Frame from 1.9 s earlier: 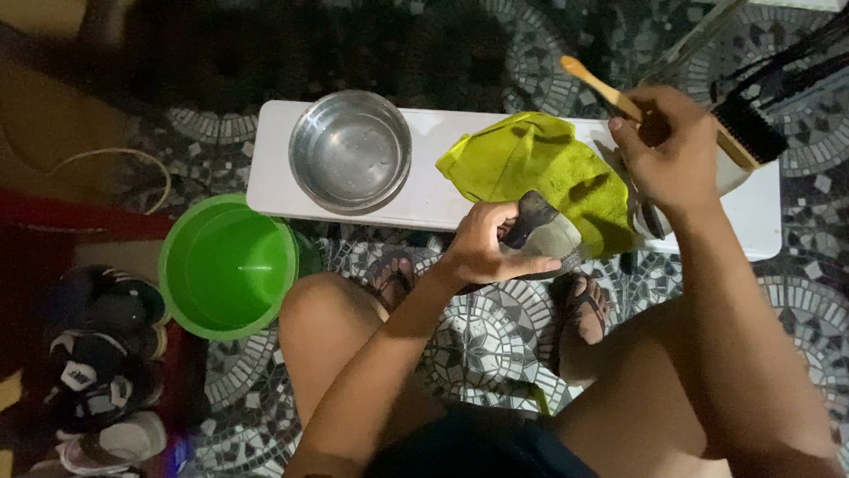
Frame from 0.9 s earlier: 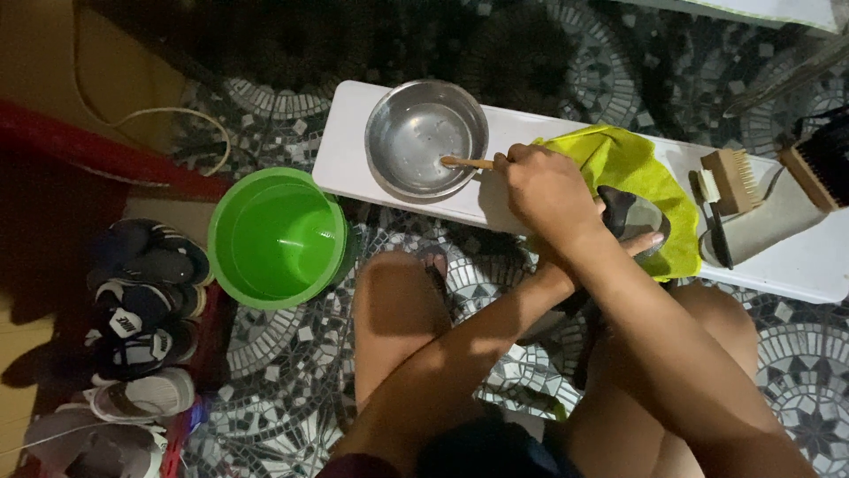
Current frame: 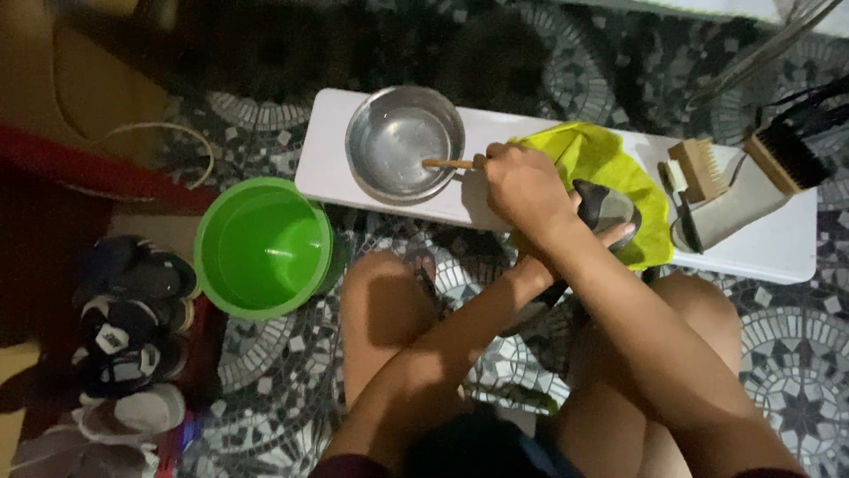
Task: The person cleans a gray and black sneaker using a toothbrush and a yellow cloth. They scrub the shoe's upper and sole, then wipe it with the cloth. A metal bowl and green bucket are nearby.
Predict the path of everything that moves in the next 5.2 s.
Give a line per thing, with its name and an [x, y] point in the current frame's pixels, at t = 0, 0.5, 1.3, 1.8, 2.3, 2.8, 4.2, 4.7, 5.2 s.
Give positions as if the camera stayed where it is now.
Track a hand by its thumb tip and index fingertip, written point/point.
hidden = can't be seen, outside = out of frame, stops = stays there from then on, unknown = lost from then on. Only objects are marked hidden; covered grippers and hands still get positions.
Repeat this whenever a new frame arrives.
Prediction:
orange-handled toothbrush: [470, 165] [596, 131] [695, 127] [686, 189] [671, 210] [667, 218] [660, 224] [647, 225] [644, 224]
gray sneaker with black stripes: [604, 216] [602, 218] [598, 228] [635, 233] [634, 241] [628, 245] [627, 252] [623, 246] [620, 247]
left hand: [598, 231]/[580, 237] [631, 231]/[584, 212] [595, 249]/[576, 204] [663, 252]/[619, 237] [665, 272]/[612, 247] [660, 278]/[597, 254] [648, 272]/[597, 263] [649, 269]/[616, 251] [650, 276]/[625, 247]
right hand: [492, 173]/[492, 171] [622, 139]/[613, 134] [708, 125]/[705, 154] [692, 167]/[720, 195] [679, 164]/[699, 212] [676, 172]/[709, 222] [661, 178]/[704, 226] [652, 175]/[689, 221] [666, 179]/[695, 221]

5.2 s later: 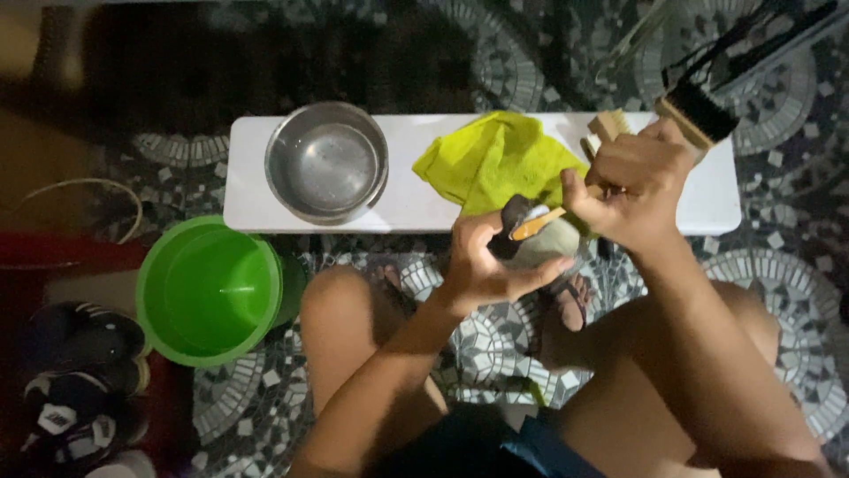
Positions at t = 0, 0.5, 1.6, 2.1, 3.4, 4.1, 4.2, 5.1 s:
gray sneaker with black stripes: [537, 238] [540, 241] [544, 241] [540, 244] [547, 256] [547, 264] [544, 277] [529, 267]
left hand: [568, 262]/[543, 237] [568, 268]/[551, 226] [574, 271]/[523, 256] [574, 271]/[552, 234] [593, 276]/[566, 241] [586, 290]/[558, 259] [586, 295]/[551, 267] [551, 299]/[515, 277]
right hand: [569, 164]/[606, 198] [571, 162]/[607, 195] [562, 180]/[626, 206] [580, 158]/[616, 195] [577, 163]/[610, 214] [575, 173]/[605, 223] [573, 184]/[598, 231] [549, 183]/[591, 230]

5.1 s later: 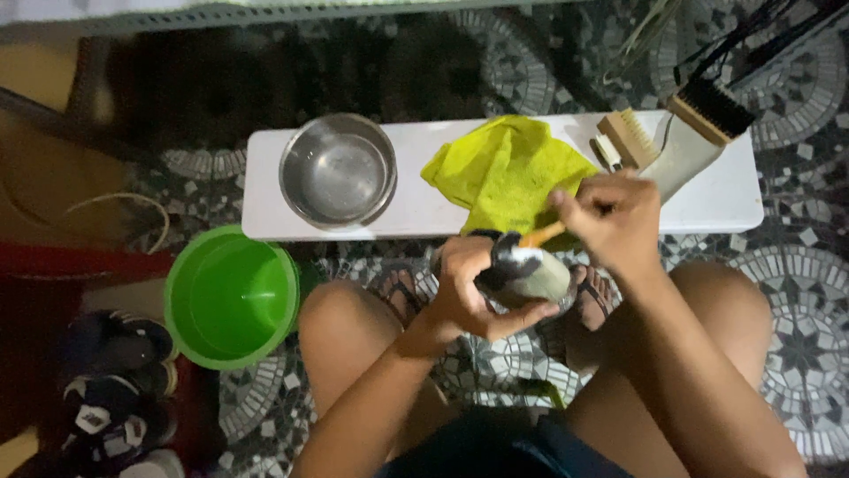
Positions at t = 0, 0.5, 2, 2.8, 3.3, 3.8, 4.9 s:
orange-handled toothbrush: [561, 226] [571, 213] [560, 239] [555, 225] [554, 209] [561, 215] [551, 212]
gray sneaker with black stripes: [527, 271] [529, 262] [522, 258] [504, 271] [507, 254] [529, 252] [526, 247]
left hand: [549, 303]/[514, 282] [555, 290]/[519, 265] [558, 287]/[514, 265] [523, 295]/[500, 272] [537, 273]/[506, 265] [567, 262]/[527, 255] [558, 263]/[527, 250]
right hand: [549, 186]/[594, 233] [581, 166]/[615, 211] [570, 201]/[616, 233] [546, 184]/[578, 231] [544, 178]/[582, 227] [559, 191]/[604, 229] [557, 189]/[598, 233]

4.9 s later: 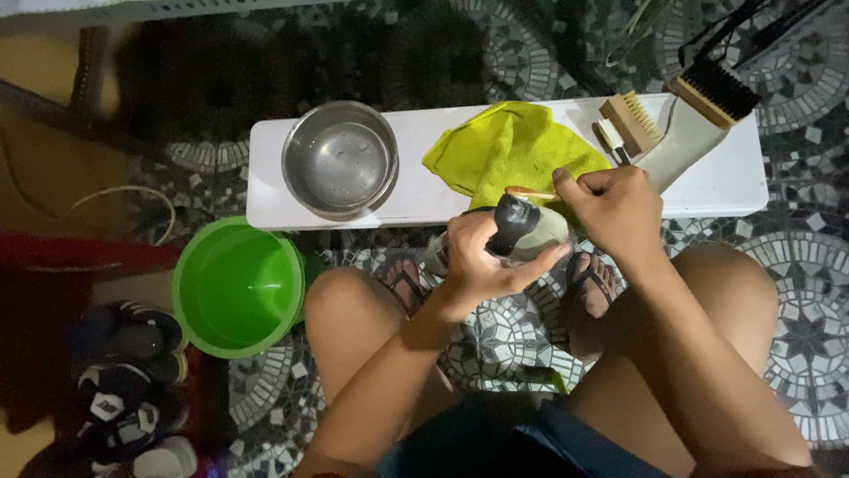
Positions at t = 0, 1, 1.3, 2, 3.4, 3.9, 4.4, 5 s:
orange-handled toothbrush: [553, 197] [623, 129] [601, 125] [597, 142] [544, 214] [542, 214] [534, 217] [544, 210]
gray sneaker with black stripes: [527, 230] [534, 169] [524, 150] [511, 135] stops
left hand: [558, 245]/[528, 232] [616, 244]/[563, 232] [593, 221]/[571, 221] [502, 211]/[525, 173] [513, 196]/[516, 197] [510, 198]/[515, 205] stops
right hand: [559, 173]/[599, 217] [626, 86]/[570, 142] [584, 148]/[565, 164] [551, 163]/[577, 180] [547, 211]/[573, 206] [538, 212]/[562, 207] [529, 217]/[552, 212] [542, 208]/[556, 202]

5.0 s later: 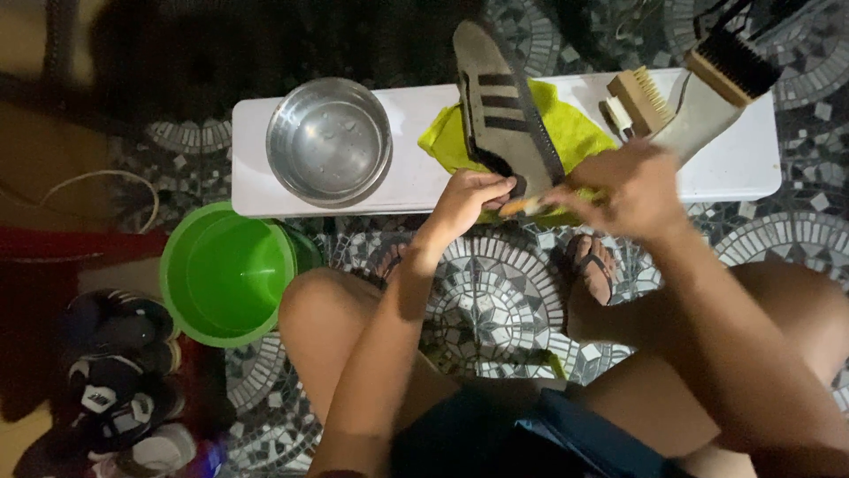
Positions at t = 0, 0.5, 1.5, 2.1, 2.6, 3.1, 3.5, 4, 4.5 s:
orange-handled toothbrush: [549, 198] [545, 203] [546, 199] [550, 186] [559, 179] [568, 163] [560, 180] stops
left hand: [514, 183]/[517, 190] [511, 185]/[515, 193] [513, 178]/[517, 194] [499, 198]/[513, 169] [496, 201]/[511, 165] stops
right hand: [547, 196]/[561, 188] [543, 195]/[575, 195] [540, 194]/[571, 181] [540, 181]/[567, 171] [550, 172]/[575, 165] [561, 163]/[599, 148] [556, 179]/[585, 165] stops

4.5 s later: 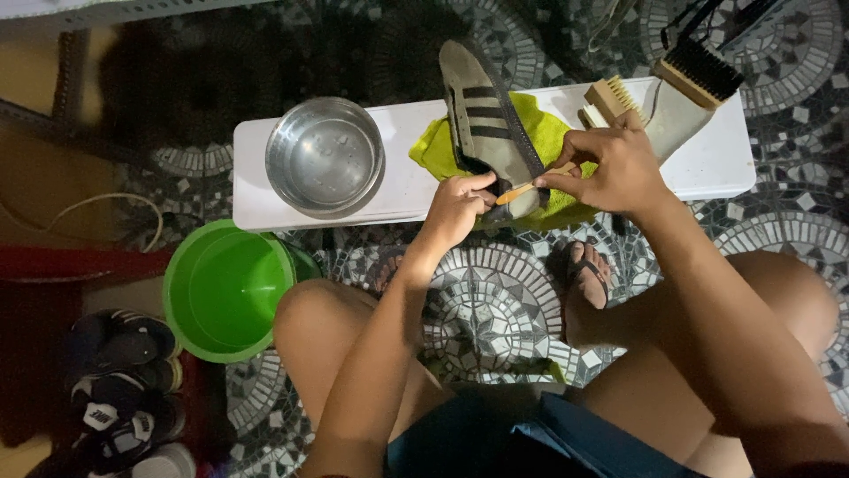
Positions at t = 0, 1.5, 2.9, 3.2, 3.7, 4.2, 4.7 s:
orange-handled toothbrush: [540, 181] [537, 171] [536, 183] [539, 179] [533, 209] [523, 206] [542, 176]
left hand: [483, 203]/[495, 169] [484, 204]/[500, 174] [485, 204]/[501, 182] [488, 201]/[500, 178] [489, 200]/[504, 185] [488, 203]/[500, 195] [493, 200]/[508, 187]
right hand: [537, 180]/[563, 167] [530, 165]/[558, 160] [521, 183]/[553, 177] [528, 176]/[557, 171] [523, 208]/[555, 204] [517, 202]/[548, 190] [532, 176]/[568, 162]

